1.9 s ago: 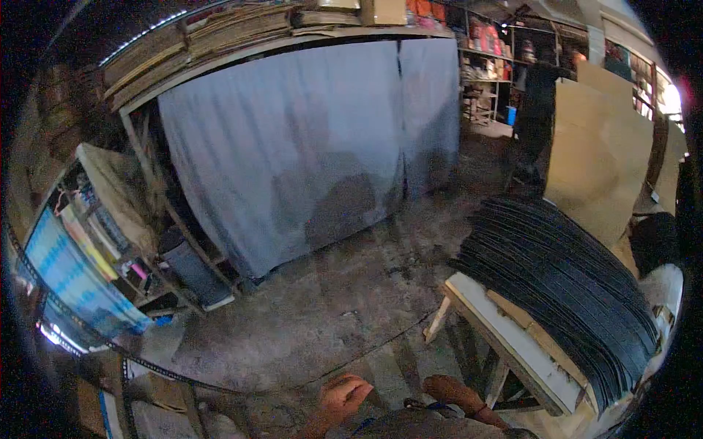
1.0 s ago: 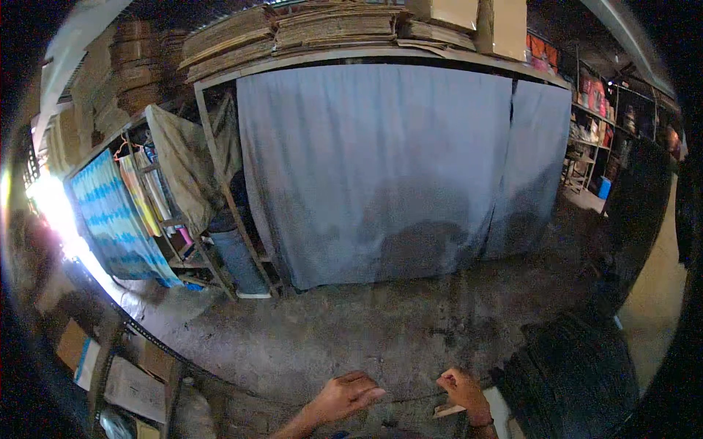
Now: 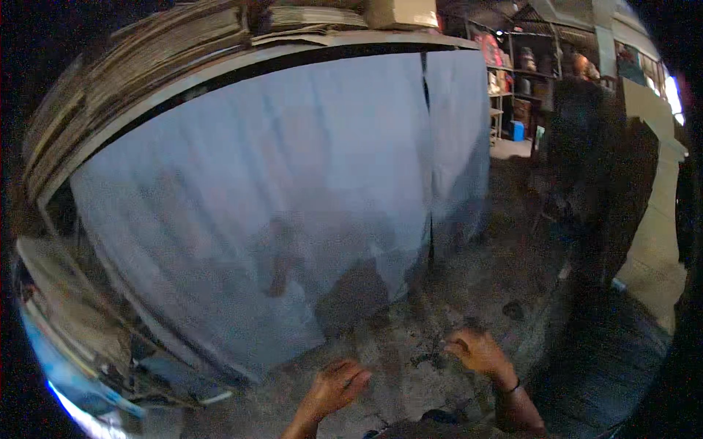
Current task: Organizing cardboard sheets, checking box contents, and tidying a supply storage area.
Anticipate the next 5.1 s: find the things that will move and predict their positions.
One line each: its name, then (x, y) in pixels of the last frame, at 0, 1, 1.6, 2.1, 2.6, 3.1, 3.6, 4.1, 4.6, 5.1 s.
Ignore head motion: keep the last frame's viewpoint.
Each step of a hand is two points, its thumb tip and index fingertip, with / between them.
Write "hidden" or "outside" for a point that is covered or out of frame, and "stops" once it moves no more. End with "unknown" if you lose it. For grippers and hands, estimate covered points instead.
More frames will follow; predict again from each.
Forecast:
stack of taped tan cartons: (404, 13) (404, 13) (401, 16) (395, 10) (412, 17) (442, 21) (450, 18) (445, 14) (428, 13) (428, 13)
left hand: (367, 378)/(361, 372) (408, 62)/(394, 52) (393, 19)/(365, 16) (387, 9)/(373, 10) (404, 11)/(394, 10) (435, 15)/(424, 11) (451, 21)/(427, 13) (440, 29)/(419, 18) (355, 2)/outside outside
right hand: (448, 352)/(452, 342) (480, 83)/(478, 76) (433, 21)/(433, 18) (421, 13)/(413, 10) (439, 17)/(432, 12) (468, 22)/(462, 18) (476, 23)/(470, 19) unknown

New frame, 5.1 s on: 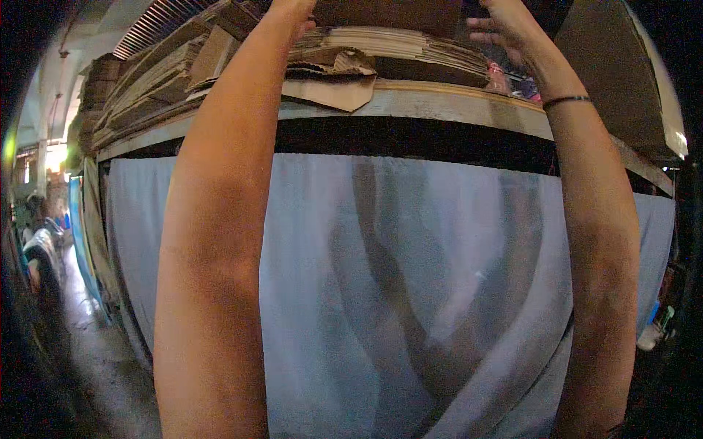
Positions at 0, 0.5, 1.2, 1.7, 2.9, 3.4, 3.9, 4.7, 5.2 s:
stack of taped tan cartons: (621, 82) (621, 82) (621, 82) hidden hidden (644, 74) hidden hidden hidden
stack of taped tan cartons: (384, 12) (380, 12) (427, 23) (535, 52) (541, 52) (549, 37) (533, 1) stops
tied bundle of flattened cardboard: (395, 53) (395, 53) (395, 53) (395, 53) (395, 53) (395, 53) (395, 53) (395, 53) (283, 33)
folded cardboard scrap: (330, 86) (330, 86) (330, 86) (330, 86) (330, 86) (330, 86) (330, 86) (269, 92) (262, 94)

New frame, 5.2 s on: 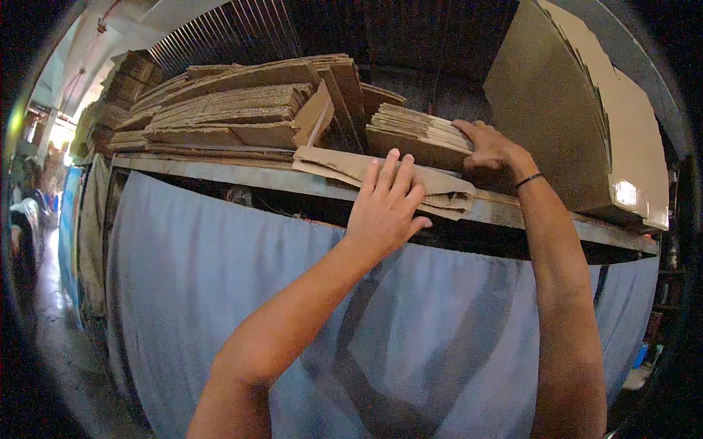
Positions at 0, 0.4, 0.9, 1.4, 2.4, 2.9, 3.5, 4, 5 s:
tied bundle of flattened cardboard: (423, 134) (423, 119) (467, 94) (537, 63) (497, 289) (501, 303) (501, 297) (537, 389) outside
folded cardboard scrap: (384, 181) (385, 180) (382, 180) (330, 157) stops
left hand: (427, 223)/(418, 183) (428, 224)/(417, 183) (439, 226)/(416, 178) (536, 207)/(510, 186) (343, 291)/(382, 274) (468, 184)/(476, 133) (515, 247)/(496, 229) (608, 394)/(575, 394) outside
right hand: (469, 167)/(457, 123) (475, 134)/(458, 97) (520, 66)/(493, 20) (636, 57)/outside outside outside outside outside unknown

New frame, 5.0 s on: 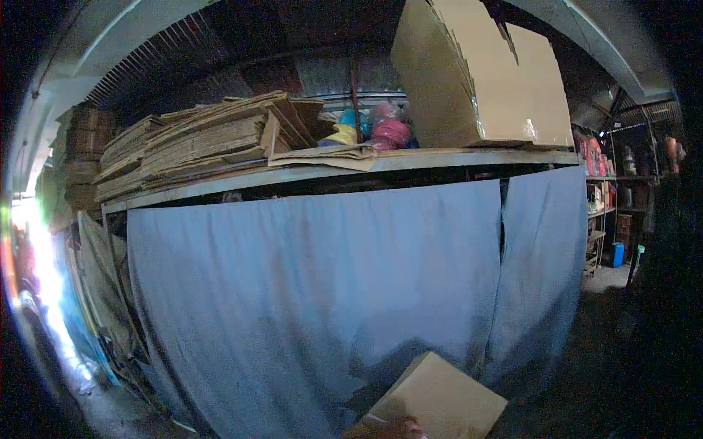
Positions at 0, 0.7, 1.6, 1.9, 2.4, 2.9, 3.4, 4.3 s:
tied bundle of flattened cardboard: (434, 408) outside outside outside outside outside outside outside
left hand: (417, 420)/(414, 418) outside outside outside outside outside outside outside
right hand: (424, 420)/(424, 404) outside unknown

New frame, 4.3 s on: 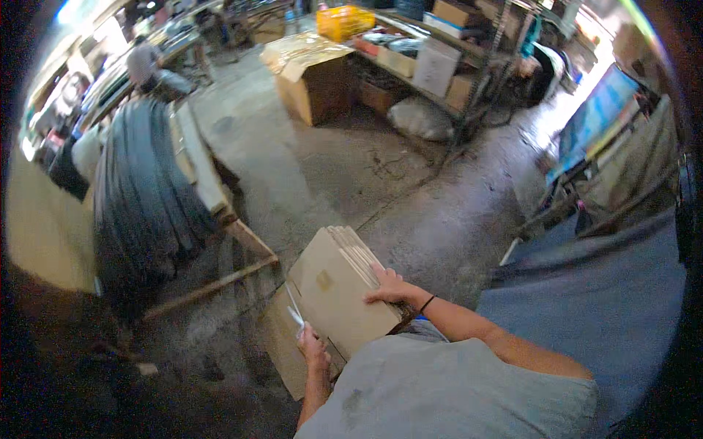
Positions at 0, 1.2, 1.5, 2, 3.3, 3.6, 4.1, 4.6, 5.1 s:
tied bundle of flattened cardboard: (330, 307) (380, 218) (403, 201) (406, 166) (372, 159) (386, 160) (390, 158) (382, 156) (386, 140)
small taped brown box: (461, 91) (461, 91) (461, 91) (461, 91) (475, 106) (477, 108) (475, 100) (459, 100) (459, 100)
left hand: (304, 322)/(312, 331) (352, 232)/(352, 239) (380, 204)/(380, 211) (398, 171)/(397, 176) (353, 168)/(360, 174) (360, 163)/(367, 169) (365, 156)/(371, 162) (356, 151)/(360, 159) (355, 132)/(358, 137)
right hand: (365, 301)/(376, 264) (446, 244)/(446, 239) (475, 228)/(474, 231) (451, 197)/(463, 191) (483, 124)/(483, 123) (491, 123)/(487, 130) (484, 110)/(486, 115) (468, 145)/(470, 151) (463, 182)/(452, 199)

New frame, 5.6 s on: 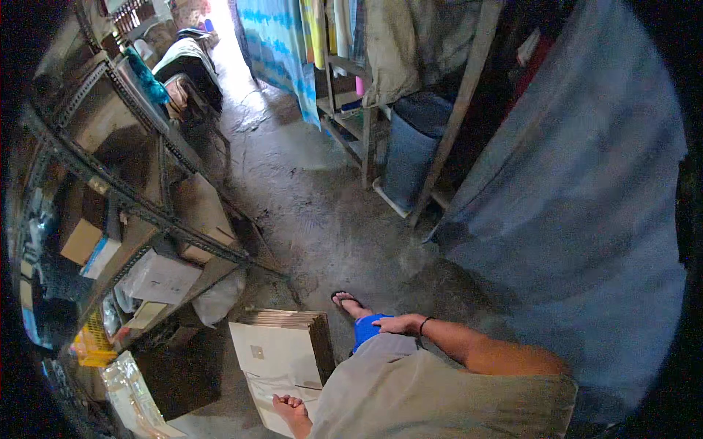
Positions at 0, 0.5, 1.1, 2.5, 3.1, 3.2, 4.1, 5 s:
tied bundle of flattened cardboard: (280, 364) (302, 373) (320, 378) (242, 419) (238, 416) (233, 411) outside (142, 388)
left hand: (271, 396)/(280, 400) (301, 388)/(306, 390) (327, 391)/(333, 392) (264, 433)/(270, 433) (243, 433)/(247, 426) (238, 424)/(240, 423) outside (142, 394)/(146, 396)
right hand: (377, 332)/(371, 325) (407, 305)/(406, 305) (404, 278)/(413, 278) (111, 174)/(115, 173) (113, 194)/(102, 183) (122, 183)/(111, 168) (104, 210)/(99, 196) (209, 266)/(217, 260)

